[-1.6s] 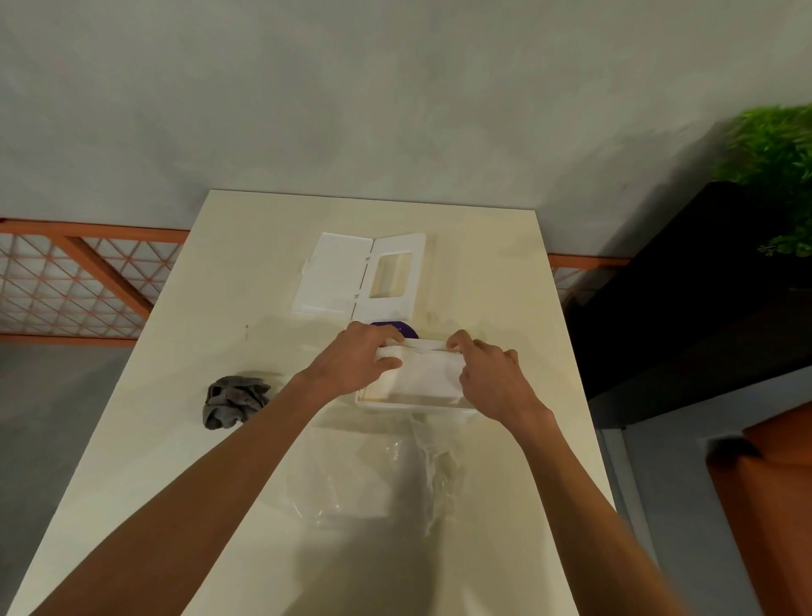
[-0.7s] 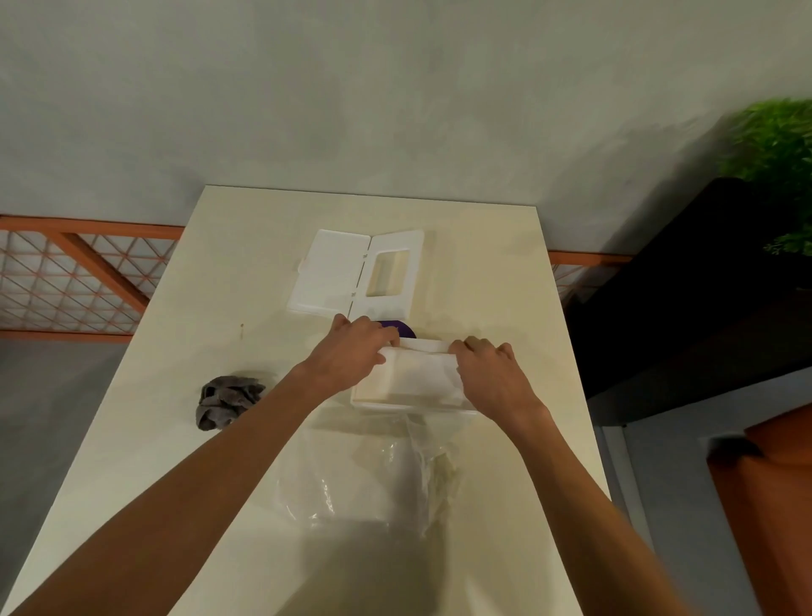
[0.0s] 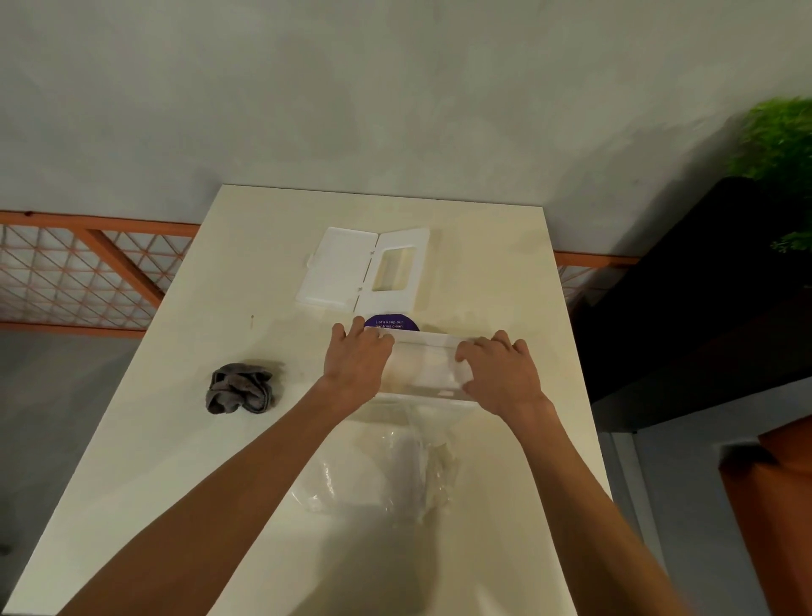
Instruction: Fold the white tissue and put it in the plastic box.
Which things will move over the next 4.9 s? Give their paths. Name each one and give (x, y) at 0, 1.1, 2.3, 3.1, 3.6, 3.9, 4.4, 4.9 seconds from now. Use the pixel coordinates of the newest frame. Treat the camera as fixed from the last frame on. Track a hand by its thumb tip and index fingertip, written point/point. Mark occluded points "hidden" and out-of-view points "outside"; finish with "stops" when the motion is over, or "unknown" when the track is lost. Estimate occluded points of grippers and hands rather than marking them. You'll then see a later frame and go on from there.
white tissue: (419, 367) (419, 386) hidden hidden hidden hidden hidden hidden
white tissue: hidden hidden (492, 404) (422, 350) (414, 365) (416, 368) (416, 368) (416, 389)
left hand: (363, 364)/(380, 344) (416, 461)/(409, 464) (425, 411)/(412, 389) (375, 337)/(387, 309) (370, 341)/(392, 328) (366, 353)/(393, 330) (365, 361)/(379, 341) (446, 470)/(408, 444)
right hand: (470, 376)/(463, 354) (427, 461)/(420, 448) (546, 394)/(542, 376) (470, 340)/(457, 315) (470, 350)/(454, 340) (476, 365)/(456, 341) (480, 370)/(464, 351) (455, 458)/(455, 458)

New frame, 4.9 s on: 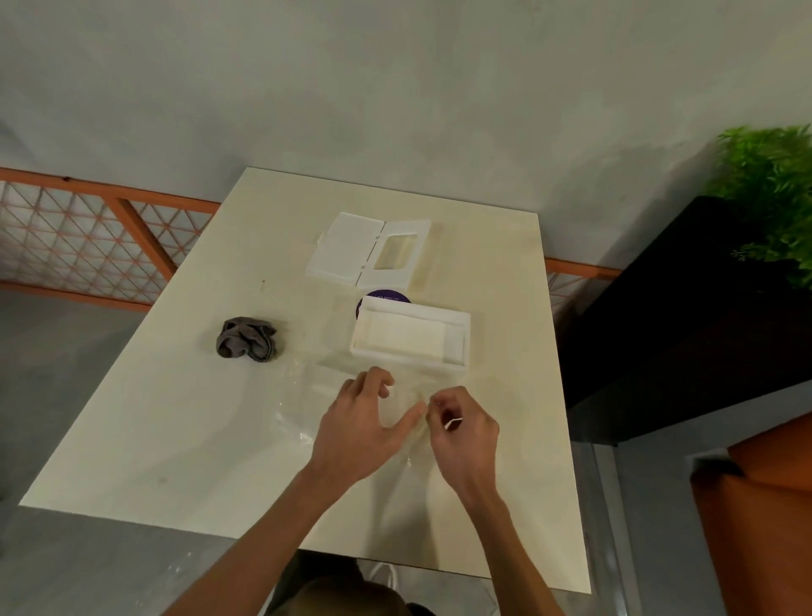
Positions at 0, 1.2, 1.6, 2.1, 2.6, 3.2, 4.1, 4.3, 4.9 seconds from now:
white tissue: hidden (393, 411) (437, 403) (464, 379) (430, 359) (412, 333) stops
left hand: (423, 407)/(393, 387) (386, 418)/(383, 404) (398, 420)/(386, 413) (431, 394)/(429, 372) (415, 332)/(410, 336) (386, 316)/(395, 300) (365, 304)/(380, 300) (384, 311)/(386, 305) (366, 306)/(383, 300)
right hand: (433, 408)/(432, 406) (420, 398)/(423, 396) (476, 374)/(471, 350) (501, 341)/(487, 331) (489, 329)/(478, 340) (456, 314)/(473, 293) (457, 315)/(442, 304) (449, 321)/(445, 304) (459, 326)/(452, 307)

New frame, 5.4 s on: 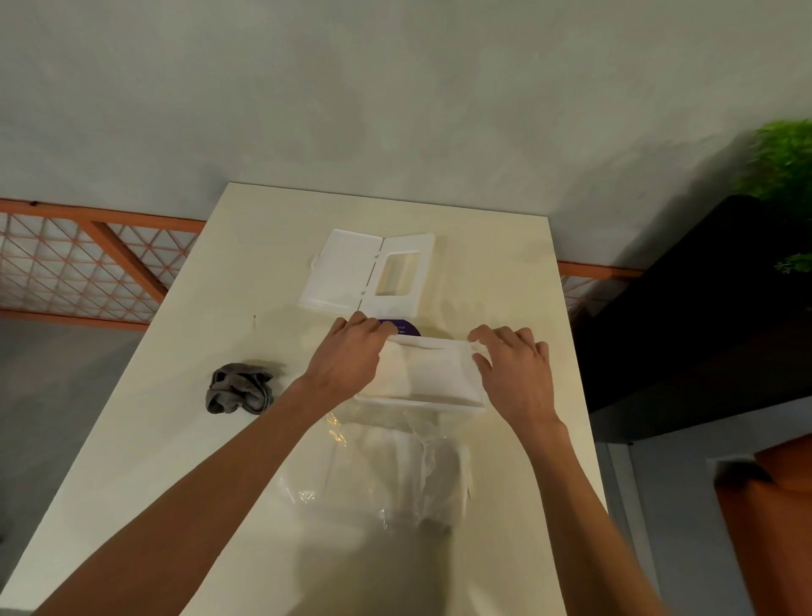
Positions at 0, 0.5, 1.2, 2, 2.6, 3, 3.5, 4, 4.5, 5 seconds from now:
white tissue: (425, 372) (420, 374) (423, 373) (419, 390) (419, 390) (419, 390) hidden hidden hidden hidden
white tissue: hidden hidden hidden hidden (433, 484) (480, 498) (475, 440) (430, 385) (418, 377) (419, 377)
left hand: (357, 353)/(383, 334) (350, 363)/(380, 350) (379, 383)/(407, 352) (428, 488)/(434, 470) (393, 487)/(403, 457) (422, 484)/(413, 475) (404, 378)/(417, 363) (378, 359)/(398, 327) (370, 346)/(391, 336) (356, 350)/(393, 336)
right hand: (482, 358)/(477, 342) (491, 376)/(465, 354) (480, 377)/(446, 353) (456, 471)/(457, 448) (440, 475)/(448, 460) (499, 452)/(504, 449) (521, 399)/(519, 369) (491, 372)/(472, 332) (466, 363)/(445, 344) (482, 373)/(456, 345)

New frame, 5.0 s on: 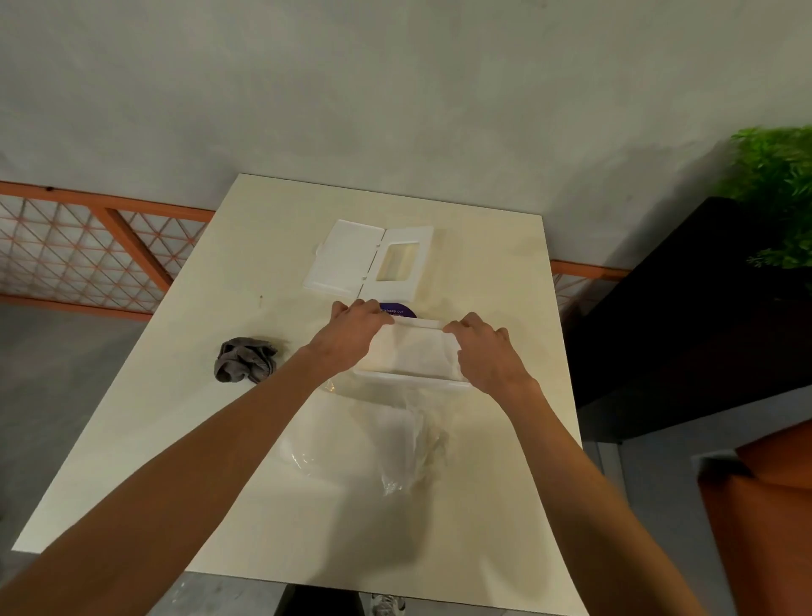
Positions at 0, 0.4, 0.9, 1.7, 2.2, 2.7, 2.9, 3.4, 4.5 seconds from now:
white tissue: (415, 352) (414, 351) (416, 351) (413, 373) (413, 373) (413, 373) (413, 373) (413, 373) hidden
white tissue: hidden hidden hidden hidden hidden hidden (407, 469) (475, 437) (422, 343)
left hand: (357, 327)/(392, 316) (352, 348)/(368, 330) (375, 360)/(394, 331) (396, 406)/(389, 396) (403, 437)/(394, 440) (393, 447)/(387, 449) (392, 442)/(384, 445) (397, 413)/(393, 413) (375, 320)/(382, 296)
right hand: (475, 353)/(450, 327) (474, 363)/(455, 341) (469, 364)/(445, 346) (457, 417)/(451, 413) (411, 436)/(412, 414) (411, 439)/(409, 426) (411, 439)/(414, 439) (483, 383)/(494, 350) (469, 336)/(461, 311)

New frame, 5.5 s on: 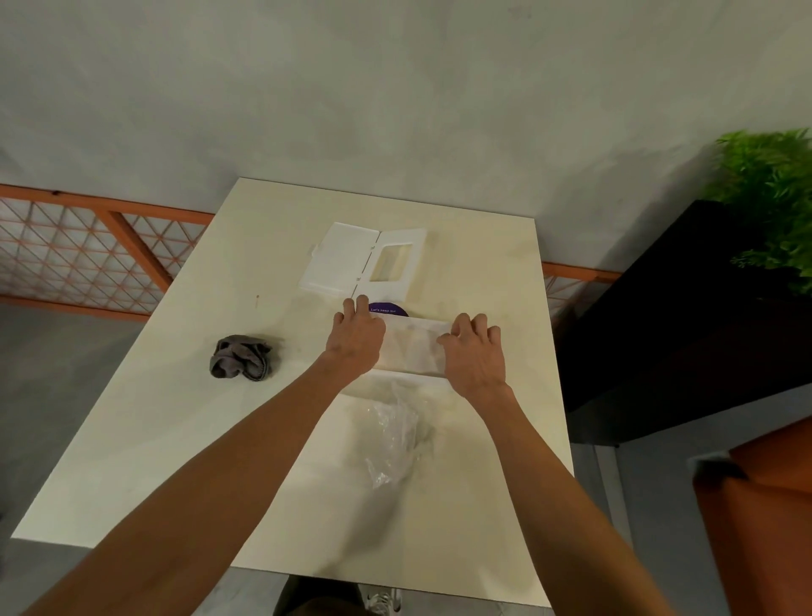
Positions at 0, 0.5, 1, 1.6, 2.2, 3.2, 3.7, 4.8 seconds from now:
white tissue: (411, 347) (403, 369) (403, 369) (403, 369) (403, 369) hidden hidden hidden
white tissue: hidden hidden hidden (393, 431) (449, 400) (418, 347) (406, 339) (408, 348)
left hand: (358, 338)/(366, 333) (378, 381)/(380, 368) (368, 433)/(371, 416) (363, 437)/(366, 410) (375, 392)/(381, 385) (381, 325)/(377, 312) (377, 330)/(387, 294) (366, 324)/(390, 310)
right hand: (459, 356)/(447, 348) (452, 399)/(457, 404) (402, 425)/(402, 411) (416, 417)/(413, 410) (481, 364)/(477, 342) (468, 354)/(466, 309) (441, 351)/(438, 306) (462, 342)/(444, 322)

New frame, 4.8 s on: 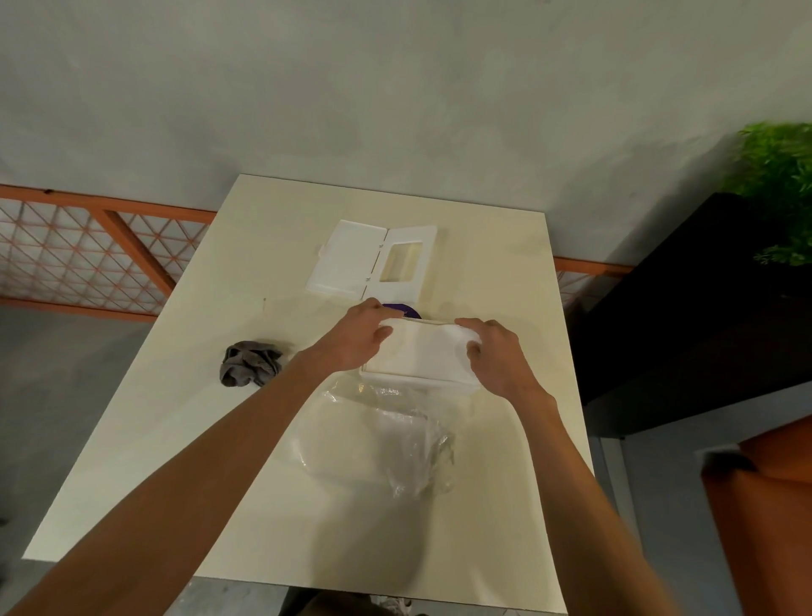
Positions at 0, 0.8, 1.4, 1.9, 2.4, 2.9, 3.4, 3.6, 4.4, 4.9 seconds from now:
white tissue: hidden hidden hidden hidden hidden hidden hidden hidden (410, 438) (442, 434)
left hand: (380, 328)/(404, 313) (372, 338)/(401, 318) (372, 357)/(409, 331) (393, 358)/(409, 325) (389, 356)/(410, 335) (397, 357)/(417, 348) (409, 385)/(406, 379) (430, 441)/(405, 435) (399, 450)/(393, 449) (407, 445)/(394, 428)
right hand: (479, 345)/(460, 324) (478, 356)/(459, 324) (469, 354)/(432, 323) (472, 365)/(450, 327) (474, 352)/(450, 326) (446, 366)/(435, 351) (456, 385)/(452, 381) (454, 427)/(447, 426) (411, 445)/(413, 431) (472, 415)/(470, 389)

